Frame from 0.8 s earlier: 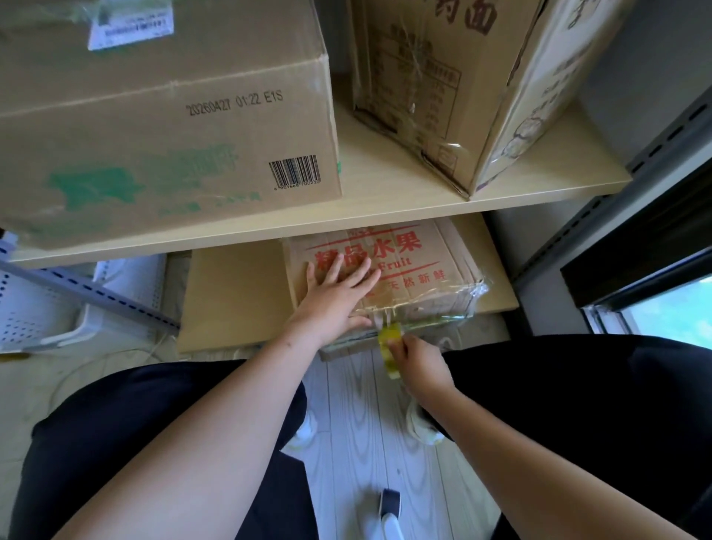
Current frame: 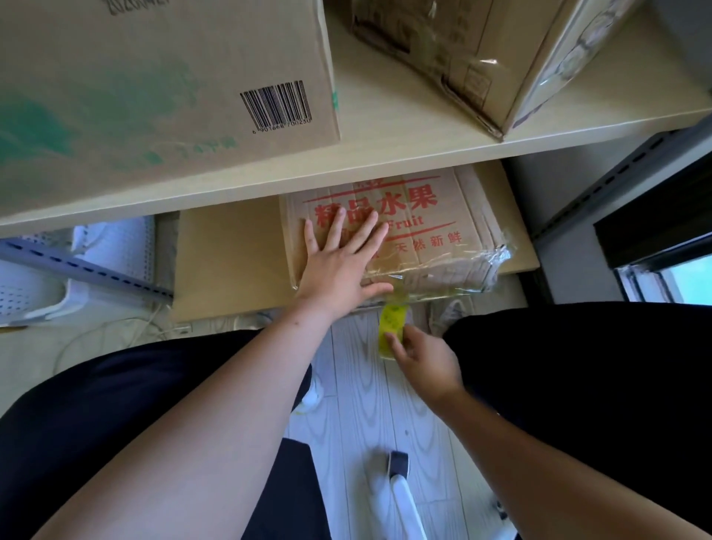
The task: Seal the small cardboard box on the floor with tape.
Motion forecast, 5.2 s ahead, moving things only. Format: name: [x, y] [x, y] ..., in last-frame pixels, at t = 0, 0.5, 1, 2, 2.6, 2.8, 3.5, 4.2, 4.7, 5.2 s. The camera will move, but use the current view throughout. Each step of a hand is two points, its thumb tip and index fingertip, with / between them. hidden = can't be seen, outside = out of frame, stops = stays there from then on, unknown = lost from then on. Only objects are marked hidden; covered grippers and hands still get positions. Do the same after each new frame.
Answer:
small cardboard fruit box with red print: [395, 239] [393, 238] [401, 260] [384, 229] [380, 234] [387, 230] [376, 233] stops
yellow-green tape roll: [392, 330] [393, 328] [394, 351] [394, 351] [405, 292] [403, 301] [405, 299] [399, 289] [396, 283] [401, 311]
left hand: [395, 283]/[384, 220] [379, 288]/[363, 211] [334, 244]/[295, 278] [361, 260]/[337, 227] [357, 254]/[333, 213] [366, 243]/[335, 198] [421, 213]/[422, 194] unknown
right hand: [388, 333]/[406, 351] [402, 311]/[417, 308] [479, 247]/[491, 250] [356, 230]/[397, 223] [391, 284]/[405, 305] [394, 291]/[397, 309] [449, 185]/[452, 198] unknown

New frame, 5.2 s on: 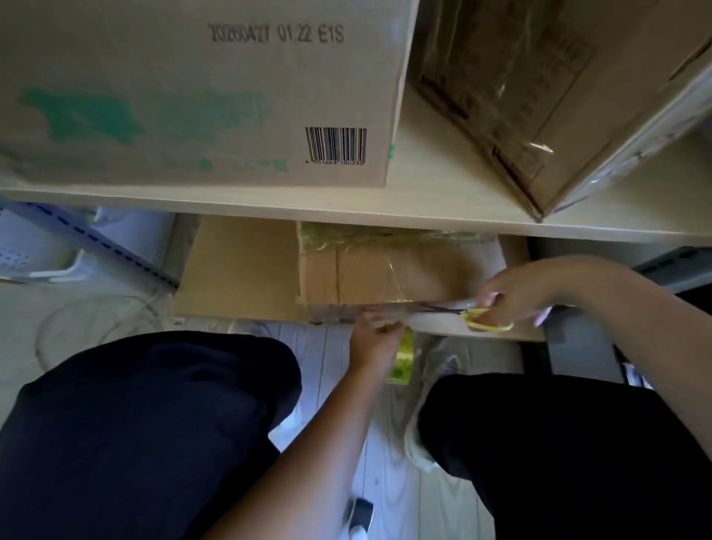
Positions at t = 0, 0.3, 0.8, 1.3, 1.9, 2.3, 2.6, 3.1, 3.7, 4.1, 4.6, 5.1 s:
yellow-green tape roll: [402, 356] [400, 356] [402, 355] [399, 354] [389, 379] [357, 375] [363, 373] [399, 361] hidden hidden hidden hidden
yellow-handled scissors: [467, 315] [444, 315] [443, 314] [433, 312] [438, 329] [430, 273] [397, 266] [399, 283] hidden hidden hidden hidden
left hand: [408, 323]/[391, 319] [409, 320]/[403, 324] [415, 319]/[408, 322] [409, 321]/[403, 322] [404, 350]/[398, 346] [370, 341]/[367, 342] [374, 335]/[370, 336] [413, 300]/[407, 302] unknown
right hand: [478, 320]/[487, 321] [446, 320]/[451, 325] [441, 320]/[456, 330] [425, 317]/[446, 329] [439, 341]/[457, 336] [425, 291]/[439, 256] [411, 291]/[419, 259] [408, 298]/[425, 308] unknown

